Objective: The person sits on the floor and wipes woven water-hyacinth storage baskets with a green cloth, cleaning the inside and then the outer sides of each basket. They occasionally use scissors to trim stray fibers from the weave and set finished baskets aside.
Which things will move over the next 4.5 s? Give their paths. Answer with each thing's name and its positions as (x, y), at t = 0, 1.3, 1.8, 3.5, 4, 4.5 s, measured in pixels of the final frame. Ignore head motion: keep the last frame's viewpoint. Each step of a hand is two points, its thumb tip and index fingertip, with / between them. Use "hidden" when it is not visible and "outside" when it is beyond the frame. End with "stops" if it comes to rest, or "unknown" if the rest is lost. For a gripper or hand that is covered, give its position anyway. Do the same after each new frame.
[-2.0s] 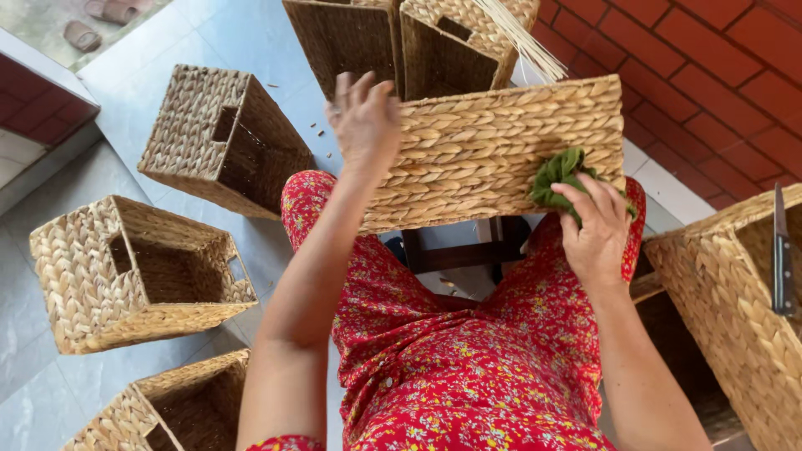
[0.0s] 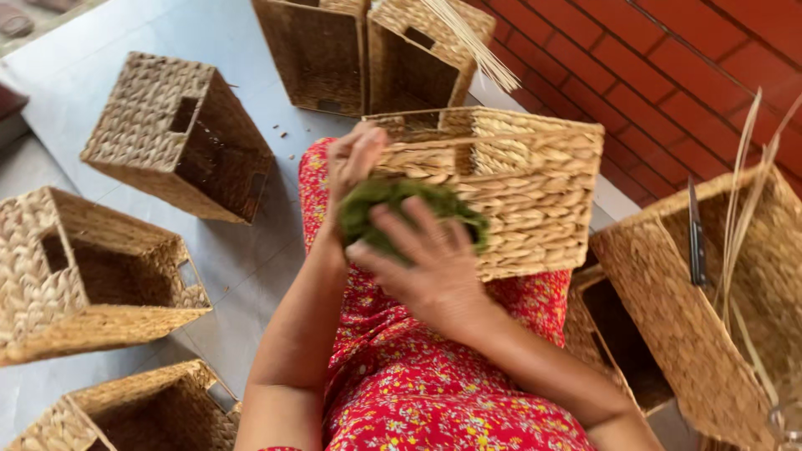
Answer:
woven water-hyacinth basket: (482, 194) (466, 208) (435, 206) (432, 212) (446, 209) (451, 206)
green cloth: (403, 215) (602, 181) (515, 215) (546, 191) stops
metal scissors: (788, 423) (788, 423) (788, 423) (788, 423) (769, 426) (771, 428)
left hand: (375, 135)/(385, 154) (373, 139)/(368, 163) (346, 141)/(365, 153) (352, 152)/(342, 138) (444, 213)/(466, 195) (450, 204)/(459, 202)
right hand: (420, 266)/(403, 235) (587, 200)/(601, 179) (492, 252)/(494, 229) unknown

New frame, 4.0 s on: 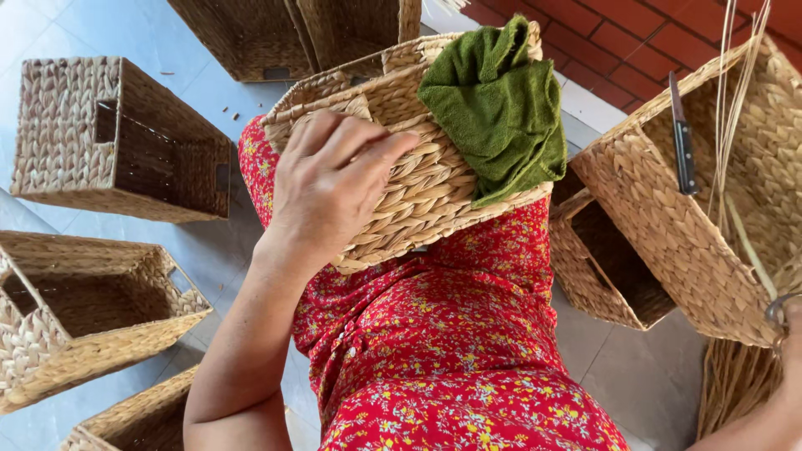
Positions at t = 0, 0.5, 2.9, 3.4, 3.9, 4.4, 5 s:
woven water-hyacinth basket: (407, 157) (414, 152) (377, 158) (407, 153) (419, 142) (419, 142) (428, 143)
green cloth: (497, 110) (497, 110) (497, 110) (460, 103) (385, 173) (385, 170) (537, 128)
metal scissors: (781, 316) (781, 336) (795, 306) (801, 309) outside stops
left hand: (391, 165)/(409, 138) (399, 153)/(407, 148) (168, 172)/(141, 145) (278, 146)/(268, 101) (287, 146)/(282, 106) (291, 146)/(284, 106) (301, 138)/(296, 105)
right hand: (757, 329)/(781, 313) (716, 299)/(770, 277) (772, 255)/outside (437, 154)/(437, 102) (400, 209)/(384, 177) (374, 224)/(369, 187) (531, 146)/(530, 116)

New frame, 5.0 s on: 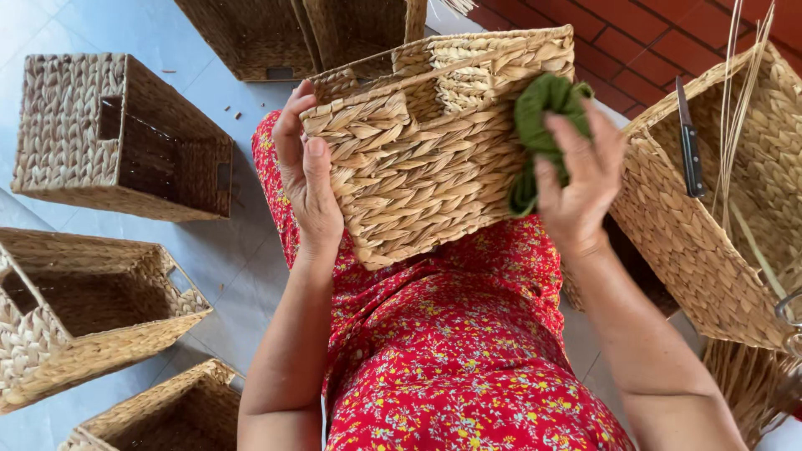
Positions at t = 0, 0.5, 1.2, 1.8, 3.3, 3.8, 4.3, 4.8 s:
woven water-hyacinth basket: (436, 148) (433, 140) (430, 142) (415, 155) (396, 140) (397, 139) (423, 148) (424, 153)
green cloth: (546, 135) (398, 236) (385, 208) (542, 139) (506, 99) (497, 134) stops
metal scissors: (791, 319) (791, 319) (791, 319) (791, 319) (791, 319) (791, 319) (759, 311) (732, 304)
left hand: (316, 143)/(311, 110) (309, 144)/(303, 112) (305, 136)/(297, 104) (417, 251)/(413, 242) (411, 242)/(407, 240) (402, 245)/(400, 237) (408, 240)/(410, 228) (411, 240)/(413, 227)
right hand: (539, 152)/(540, 123) (421, 264)/(396, 257) (402, 247)/(375, 229) (537, 126)/(558, 95) (466, 153)/(515, 78) (769, 227)/(799, 204) unknown

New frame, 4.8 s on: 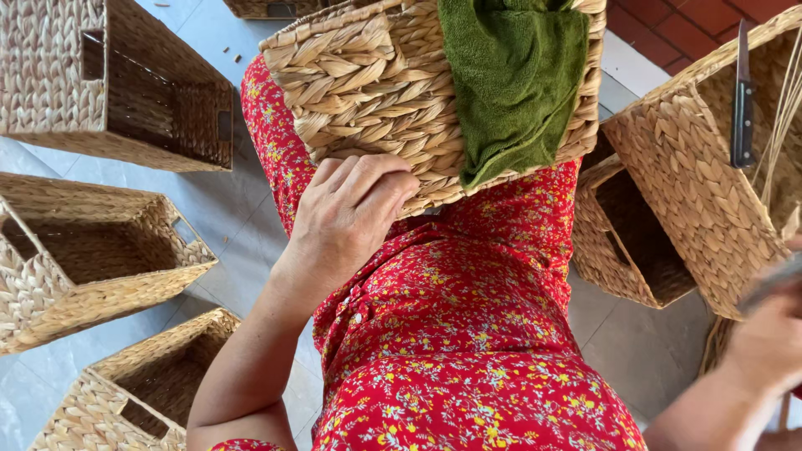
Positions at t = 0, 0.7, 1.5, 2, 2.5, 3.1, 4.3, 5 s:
woven water-hyacinth basket: (426, 94) (429, 92) (416, 96) (416, 96) (416, 96) (444, 70) stops
green cloth: (516, 81) (516, 81) (516, 81) (516, 81) (516, 81) (331, 148) (608, 75) (581, 97)
metal scissors: (772, 283) (497, 209) outside outside outside outside stops
left hand: (407, 197)/(409, 183) (420, 188)/(421, 180) (170, 188)/(160, 179) (180, 180)/(165, 158) (254, 161)/(219, 109) (308, 167)/(284, 112) (322, 153)/(296, 96) (322, 150)/(307, 92)
right hand: (703, 277)/(781, 249) (516, 239)/(512, 186) outside outside (689, 177)/(800, 100) (353, 217)/(317, 169) (617, 78)/(617, 21) (582, 122)/(571, 77)

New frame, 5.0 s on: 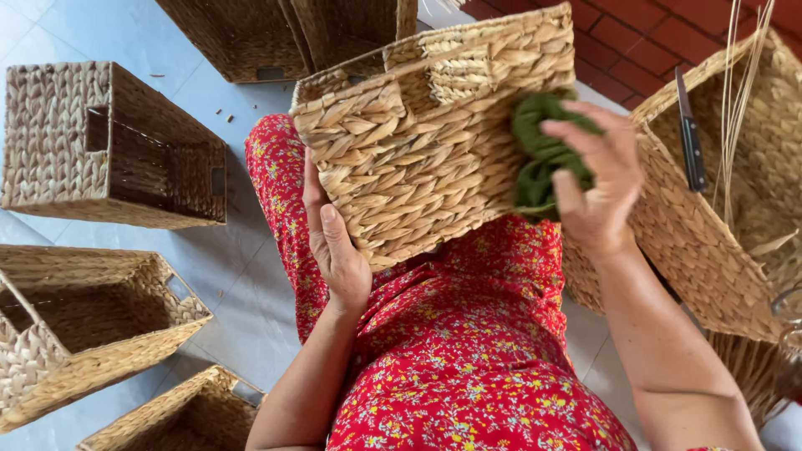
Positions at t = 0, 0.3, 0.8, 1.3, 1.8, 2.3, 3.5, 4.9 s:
woven water-hyacinth basket: (432, 138) (431, 133) (440, 125) (440, 129) (440, 128) (445, 144) (444, 139) (361, 180)
green cloth: (546, 150) (395, 197) (403, 191) (402, 195) (377, 198) (429, 145) (437, 214) (594, 186)
left hand: (325, 209)/(309, 160) (311, 204)/(293, 155) unknown
right hand: (551, 168)/(536, 134) (413, 238)/(382, 207) (420, 238)/(385, 208) (417, 242)/(383, 212) (400, 234)/(365, 215) (414, 196)/(399, 165) (452, 269)/(422, 250) (636, 154)/(629, 136)

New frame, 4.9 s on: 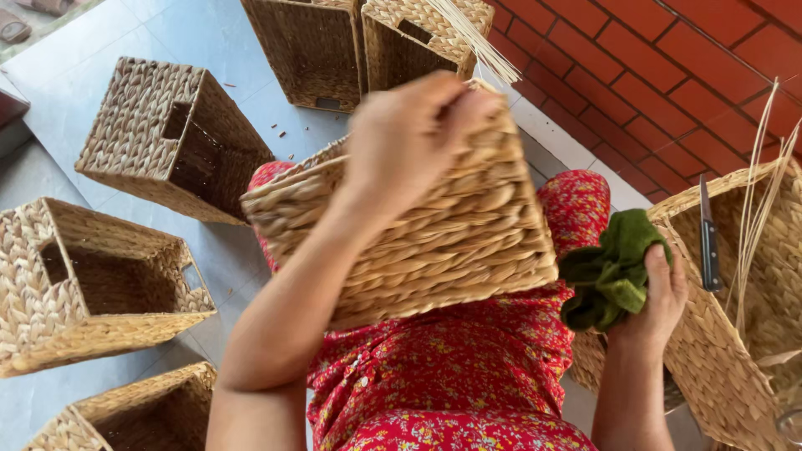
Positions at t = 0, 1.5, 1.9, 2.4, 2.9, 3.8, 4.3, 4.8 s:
woven water-hyacinth basket: (407, 219) (427, 181) (430, 178) (429, 180) (430, 174) (446, 166) (427, 174) (439, 167)
green cloth: (614, 271) (484, 131) (401, 163) (484, 179) (350, 197) (377, 132) (544, 112) (351, 200)
left hand: (485, 103)/(471, 117) (306, 136)/(315, 144) (302, 132)/(311, 140) (303, 134)/(310, 142) (295, 131)/(302, 141) (306, 127)/(313, 140) (308, 124)/(318, 137) (301, 123)/(318, 135)
right hand: (658, 249)/(654, 232) (488, 168)/(478, 146) (387, 212)/(378, 195) (486, 224)/(475, 198) (340, 244)/(324, 225) (357, 179)/(348, 157) (529, 138)/(528, 112) (344, 247)/(328, 215)

